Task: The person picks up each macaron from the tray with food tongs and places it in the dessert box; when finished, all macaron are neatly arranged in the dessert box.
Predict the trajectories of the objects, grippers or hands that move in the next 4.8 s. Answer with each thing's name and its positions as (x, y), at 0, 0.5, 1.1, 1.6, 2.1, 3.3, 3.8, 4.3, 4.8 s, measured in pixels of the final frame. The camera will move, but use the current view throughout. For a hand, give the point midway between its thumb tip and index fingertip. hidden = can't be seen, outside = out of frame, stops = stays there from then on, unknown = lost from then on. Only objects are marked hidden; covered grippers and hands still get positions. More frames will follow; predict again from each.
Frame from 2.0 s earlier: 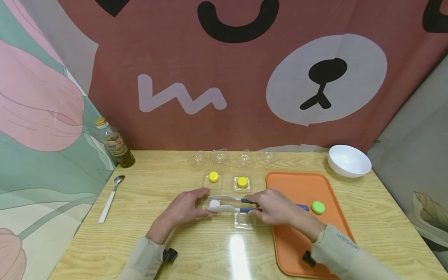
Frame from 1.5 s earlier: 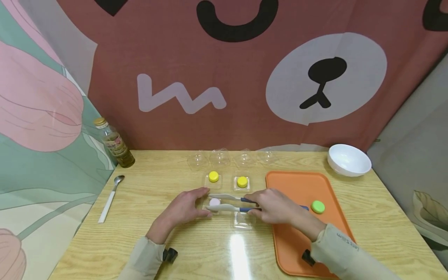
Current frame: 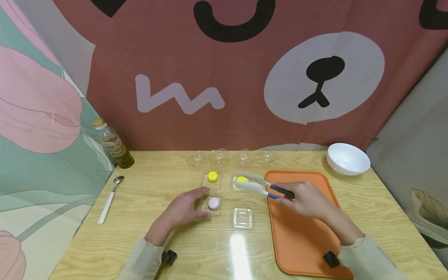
food tongs with blue handles: (283, 194) (306, 196) (336, 200) (363, 212) (367, 222) (361, 228) (360, 230) (359, 228) (353, 219)
green macaron: (317, 205) (317, 205) (317, 205) (317, 205) (317, 205) (317, 205) (318, 204) (316, 202) (310, 193)
clear square dessert box base: (243, 218) (243, 218) (243, 218) (243, 217) (244, 211) stops
left hand: (211, 202) (214, 199) (240, 212) (241, 214) (241, 209) stops
right hand: (276, 194) (298, 193) (329, 197) (356, 209) (361, 220) (357, 226) (357, 229) (355, 227) (348, 219)

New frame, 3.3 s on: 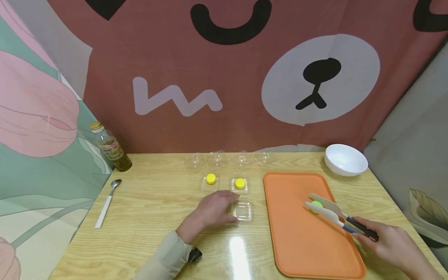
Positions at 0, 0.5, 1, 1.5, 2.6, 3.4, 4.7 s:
food tongs with blue handles: (360, 229) (359, 231) (358, 229) (351, 220) (330, 210) (312, 210) (302, 215)
green macaron: (316, 206) (316, 206) (315, 204) (309, 195) (288, 189) (270, 192) (259, 201)
right hand: (355, 227) (355, 230) (354, 228) (346, 220) (326, 210) (307, 210) (295, 214)

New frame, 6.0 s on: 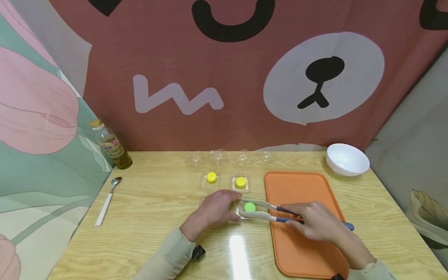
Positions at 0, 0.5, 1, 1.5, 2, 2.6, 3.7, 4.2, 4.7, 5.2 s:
food tongs with blue handles: (293, 216) (292, 216) (292, 215) (292, 217) (292, 216) (310, 211) (379, 219) (381, 224) stops
right hand: (284, 217) (284, 217) (285, 216) (285, 216) (284, 217) (305, 209) (377, 212) (379, 219) (377, 220) (349, 182)

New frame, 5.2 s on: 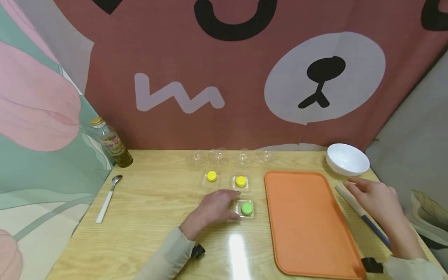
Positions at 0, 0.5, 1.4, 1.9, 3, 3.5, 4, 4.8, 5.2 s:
clear domed plastic lid: (265, 156) (265, 156) (265, 156) (265, 156) (265, 156) (265, 156) (265, 158) (260, 170) (260, 175)
right hand: (349, 182) (302, 157) (287, 154) (281, 155) (277, 156) (279, 154) (279, 155) (276, 168) (276, 172)

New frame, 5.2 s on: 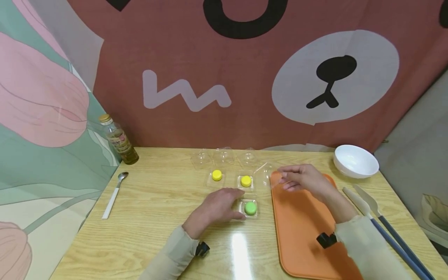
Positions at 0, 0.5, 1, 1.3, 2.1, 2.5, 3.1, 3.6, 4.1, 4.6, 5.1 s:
clear domed plastic lid: (267, 175) (265, 181) (261, 184) (260, 185) (258, 182) (256, 182) (257, 185) (256, 187) (255, 193) (253, 199) (249, 205)
left hand: (247, 205) (247, 188) (249, 184) (249, 185) (251, 179) (251, 180) (255, 182) (255, 186) (252, 190) (249, 197) (245, 204)
right hand: (283, 173) (280, 178) (276, 179) (273, 179) (270, 174) (268, 176) (266, 182) (265, 187) (262, 190) (263, 197) (259, 206)

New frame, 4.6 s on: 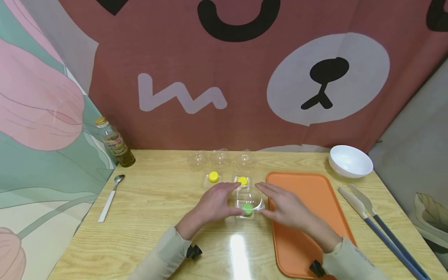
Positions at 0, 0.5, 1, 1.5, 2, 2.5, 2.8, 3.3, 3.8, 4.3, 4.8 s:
left hand: (245, 198) (241, 205) (240, 207) (239, 207) (239, 207) (239, 207) (239, 207) (232, 202) (212, 201) (206, 202) (207, 202)
right hand: (259, 198) (255, 207) (254, 209) (254, 208) (253, 209) (254, 209) (254, 209) (254, 209) (257, 196) (266, 160) (260, 155)

